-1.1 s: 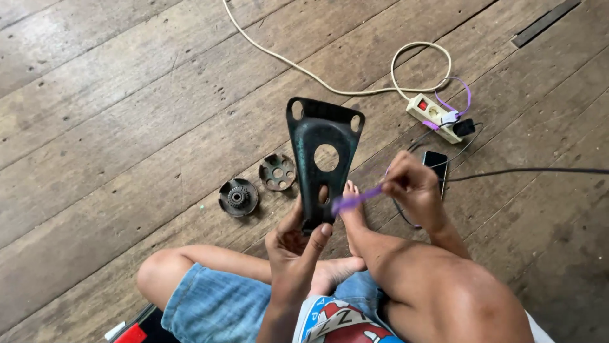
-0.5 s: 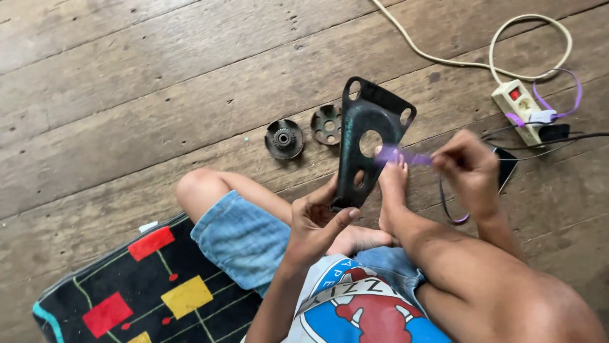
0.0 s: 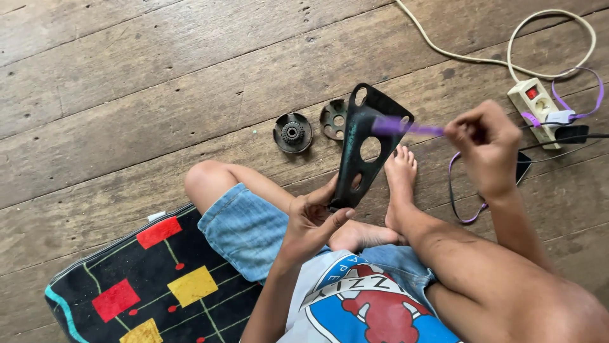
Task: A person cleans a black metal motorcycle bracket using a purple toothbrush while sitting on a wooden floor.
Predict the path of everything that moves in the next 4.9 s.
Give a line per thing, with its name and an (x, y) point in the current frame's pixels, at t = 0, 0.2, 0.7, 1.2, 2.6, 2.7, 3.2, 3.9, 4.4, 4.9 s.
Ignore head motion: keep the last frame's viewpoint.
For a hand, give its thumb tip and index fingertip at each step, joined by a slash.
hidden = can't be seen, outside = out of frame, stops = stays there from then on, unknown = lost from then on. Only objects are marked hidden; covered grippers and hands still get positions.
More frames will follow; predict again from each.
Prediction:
black metal motorcycle bracket: (368, 147) (367, 147) (370, 149) (374, 148) (372, 146) (373, 139) (381, 146) (341, 138) (343, 140) (324, 133)
purple toothbrush: (426, 131) (393, 163) (429, 125) (396, 176) (397, 120) (400, 116) (405, 118) (403, 133) (400, 131) (374, 125)
left hand: (352, 217)/(348, 172) (353, 215)/(348, 172) (352, 218)/(348, 173) (354, 216)/(351, 171) (356, 202)/(352, 165) (356, 194)/(351, 158) (365, 195)/(358, 162) (334, 183)/(326, 155) (333, 186)/(327, 158) (320, 167)/(315, 146)
right hand: (434, 139)/(450, 133) (414, 152)/(424, 145) (442, 135)/(459, 132) (425, 163)/(442, 155) (418, 126)/(435, 131) (419, 124)/(435, 128) (425, 124)/(440, 132) (421, 137)/(433, 147) (417, 139)/(427, 146) (395, 137)/(400, 136)

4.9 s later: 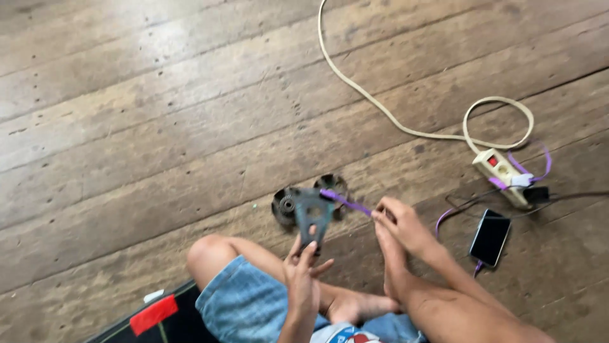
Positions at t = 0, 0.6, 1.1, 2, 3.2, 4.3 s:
black metal motorcycle bracket: (313, 215) (328, 196) (322, 200) (337, 198) (389, 194) (393, 199)
purple toothbrush: (356, 206) (369, 205) (363, 218) (384, 191) (402, 221) (406, 230)
left hand: (313, 247)/(307, 228) (320, 242)/(317, 215) (319, 246)/(312, 215) (332, 245)/(326, 213) (373, 257)/(375, 221) (378, 266)/(376, 230)
right hand: (376, 215)/(380, 213) (382, 213)/(378, 205) (382, 223)/(375, 212) (391, 207)/(391, 200) (416, 219)/(436, 209) (424, 222)/(442, 194)

